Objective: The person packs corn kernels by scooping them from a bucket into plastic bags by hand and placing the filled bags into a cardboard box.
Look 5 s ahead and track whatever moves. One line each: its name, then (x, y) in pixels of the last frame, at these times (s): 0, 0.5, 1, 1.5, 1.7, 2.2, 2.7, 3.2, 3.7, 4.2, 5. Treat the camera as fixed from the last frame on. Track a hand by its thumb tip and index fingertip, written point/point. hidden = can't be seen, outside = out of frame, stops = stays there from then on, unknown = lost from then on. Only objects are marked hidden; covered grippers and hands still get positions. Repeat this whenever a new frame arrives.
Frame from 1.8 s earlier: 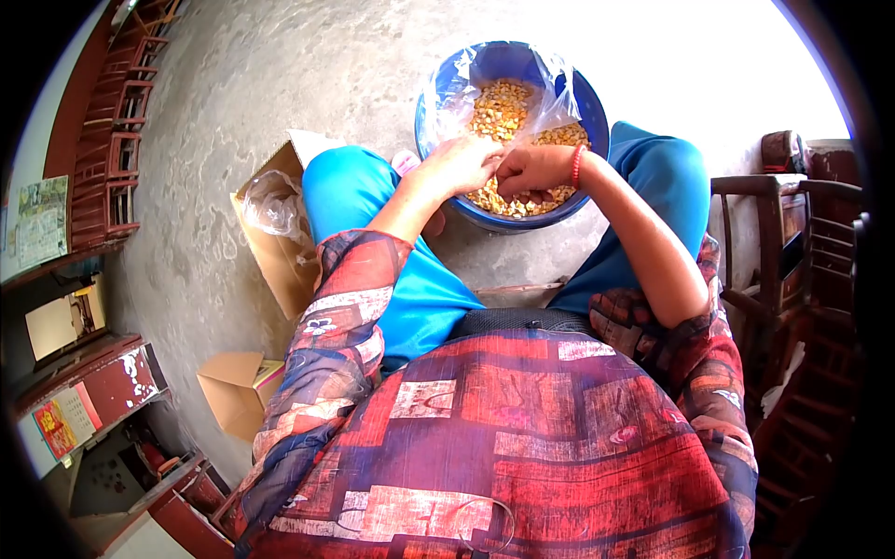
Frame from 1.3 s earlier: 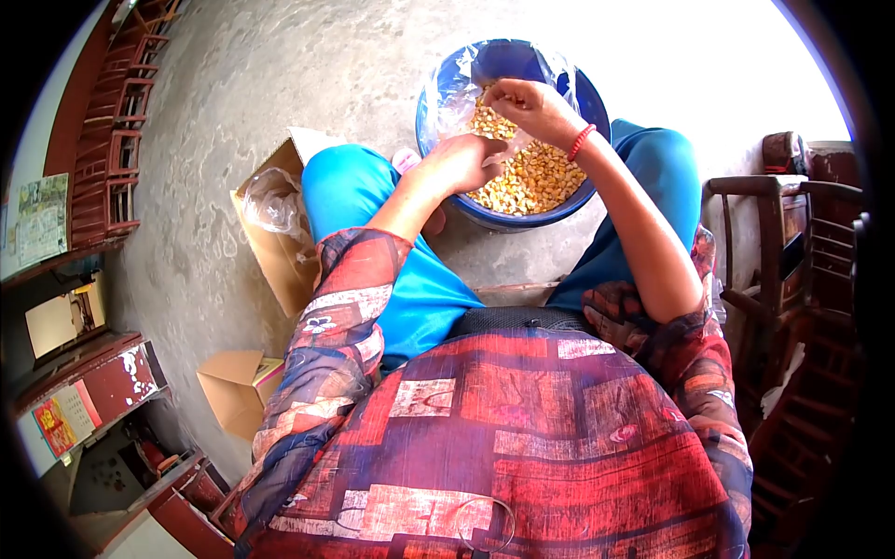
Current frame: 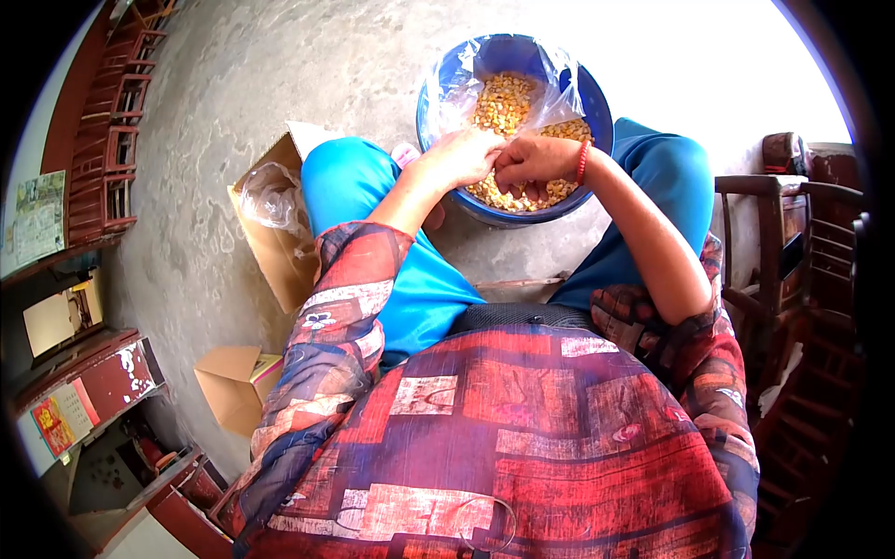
right hand: (501, 181)/(509, 191) (495, 90)/(486, 85) (524, 178)/(523, 176) (494, 199)/(504, 203) (506, 189)/(509, 194) (505, 85)/(489, 85) (524, 173)/(521, 170) (489, 196)/(501, 192) (503, 117)/(498, 142) (504, 116)/(496, 127) (502, 186)/(504, 190)

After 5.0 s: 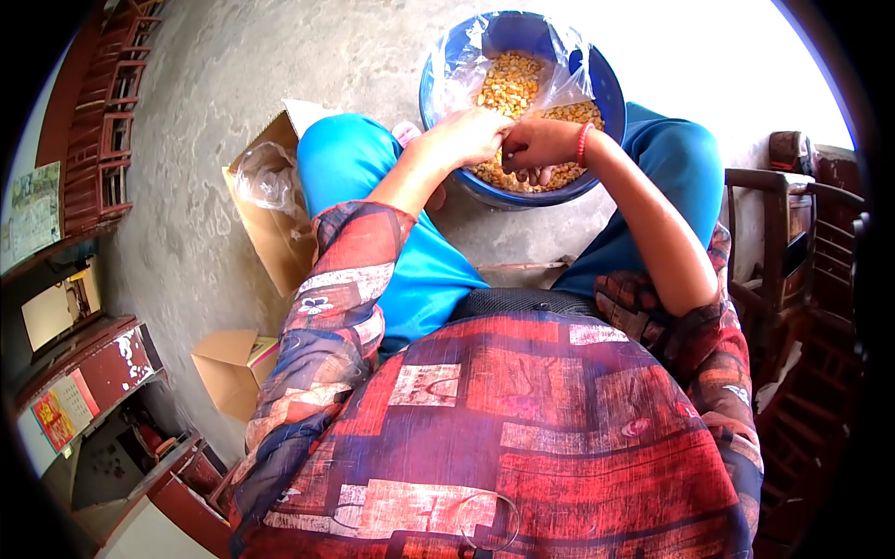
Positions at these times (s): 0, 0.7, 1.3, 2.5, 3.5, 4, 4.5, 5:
clear plastic bag of corn kernels: (509, 78) (497, 95) (508, 79) (493, 86) (508, 80) (499, 93) (508, 80) (509, 79)
right hand: (507, 166)/(510, 171) (504, 82)/(491, 79) (495, 172)/(497, 163) (512, 79)/(505, 91) (501, 165)/(504, 176) (510, 72)/(495, 71) (531, 147)/(530, 145) (503, 176)/(505, 177)

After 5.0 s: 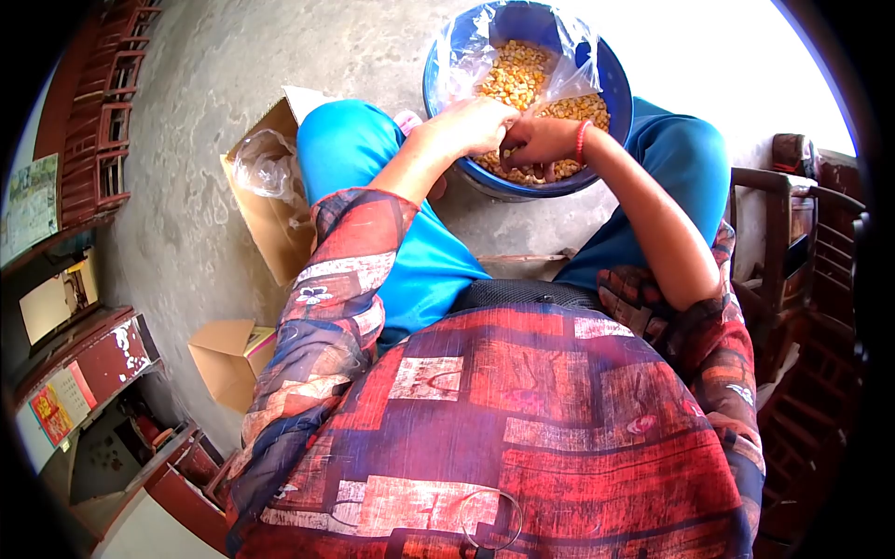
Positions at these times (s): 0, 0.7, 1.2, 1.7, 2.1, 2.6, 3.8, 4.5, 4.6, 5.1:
right hand: (507, 166)/(509, 168) (521, 54)/(507, 51) (515, 157)/(520, 151) (518, 156)/(518, 158) (521, 69)/(514, 85) (532, 89)/(524, 102) (531, 55)/(514, 67) (502, 152)/(495, 140) (496, 167)/(491, 157) (521, 148)/(524, 157)

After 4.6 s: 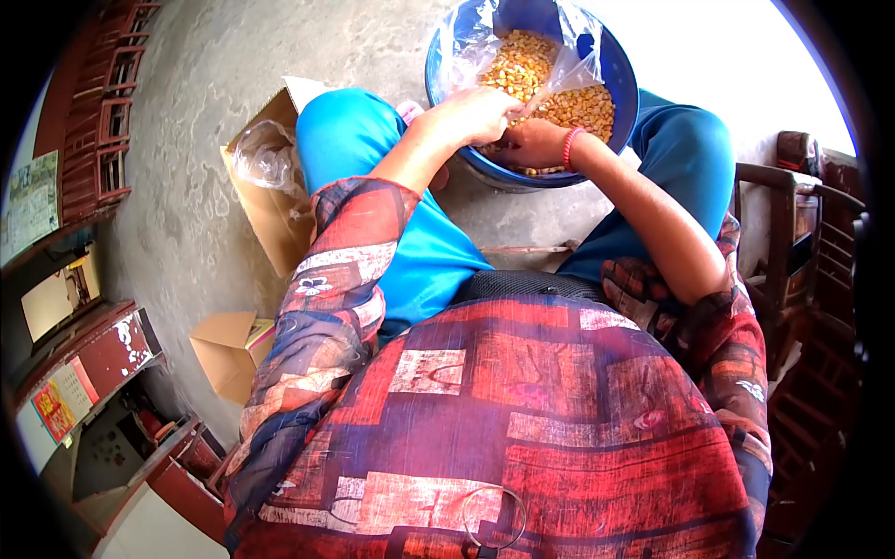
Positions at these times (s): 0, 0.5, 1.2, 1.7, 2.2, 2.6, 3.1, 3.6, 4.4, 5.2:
right hand: (499, 156)/(494, 147) (525, 137)/(528, 147) (526, 113)/(521, 125) (502, 156)/(497, 152) (521, 100)/(518, 112) (531, 47)/(513, 52) (504, 152)/(504, 144) (522, 147)/(520, 150) (532, 120)/(528, 127) (517, 151)/(517, 158)

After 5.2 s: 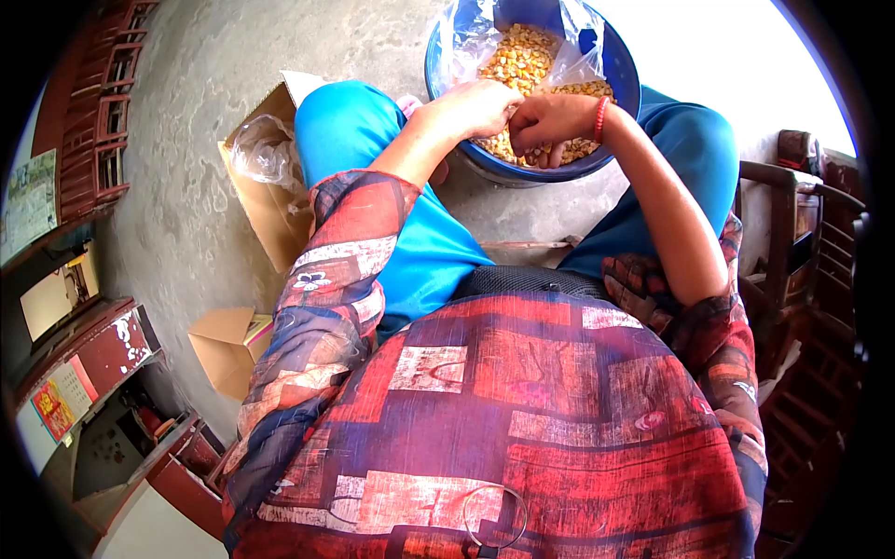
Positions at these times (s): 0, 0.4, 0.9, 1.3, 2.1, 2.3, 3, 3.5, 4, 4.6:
clear plastic bag of corn kernels: (520, 55) (509, 64) (520, 53) (523, 52) (517, 55) (514, 56) (540, 58) (521, 40) (534, 39) (534, 42)
left hand: (506, 113)/(516, 109) (511, 115)/(518, 105) (504, 116)/(511, 110) (506, 109)/(518, 103) (450, 47)/(429, 30) (430, 27)/(430, 38) (460, 45)/(476, 49) (410, 4)/outside (464, 22)/outside (446, 11)/outside
right hand: (519, 146)/(518, 153) (531, 50)/(515, 50) (531, 111)/(531, 122) (521, 131)/(523, 129) (592, 35)/(604, 19) (594, 37)/(599, 29) (639, 58)/(619, 43) (646, 19)/(628, 2) (640, 22)/outside (625, 56)/(612, 20)

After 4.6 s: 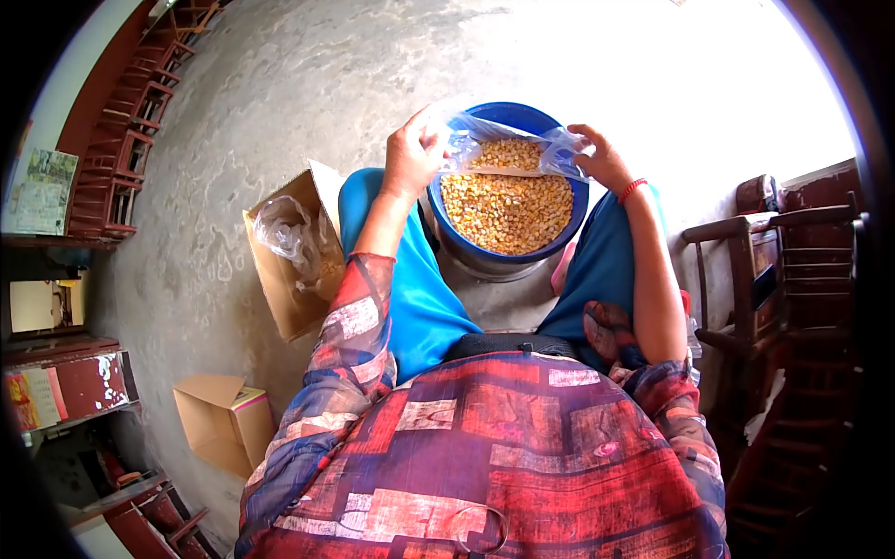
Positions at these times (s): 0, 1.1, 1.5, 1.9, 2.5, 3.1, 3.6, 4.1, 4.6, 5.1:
clear plastic bag of corn kernels: (506, 152) (495, 162) (487, 167) (487, 171) (496, 160) (498, 161) (494, 171) (497, 169) stops
left hand: (445, 129)/(446, 106) (434, 161)/(443, 165) (439, 162)/(437, 144) (443, 160)/(454, 156) (491, 169)/(447, 144) (483, 159)/(484, 157) (465, 152)/(480, 158) (470, 154)/(484, 163) stops
right hand: (576, 155)/(566, 126) (592, 133)/(583, 120) (462, 213)/(452, 195) (480, 237)/(479, 235) (489, 210)/(488, 217) (518, 140)/(507, 136) (540, 165)/(526, 158) (531, 163)/(512, 164) (484, 242)/(480, 235) (478, 242)/(485, 249)

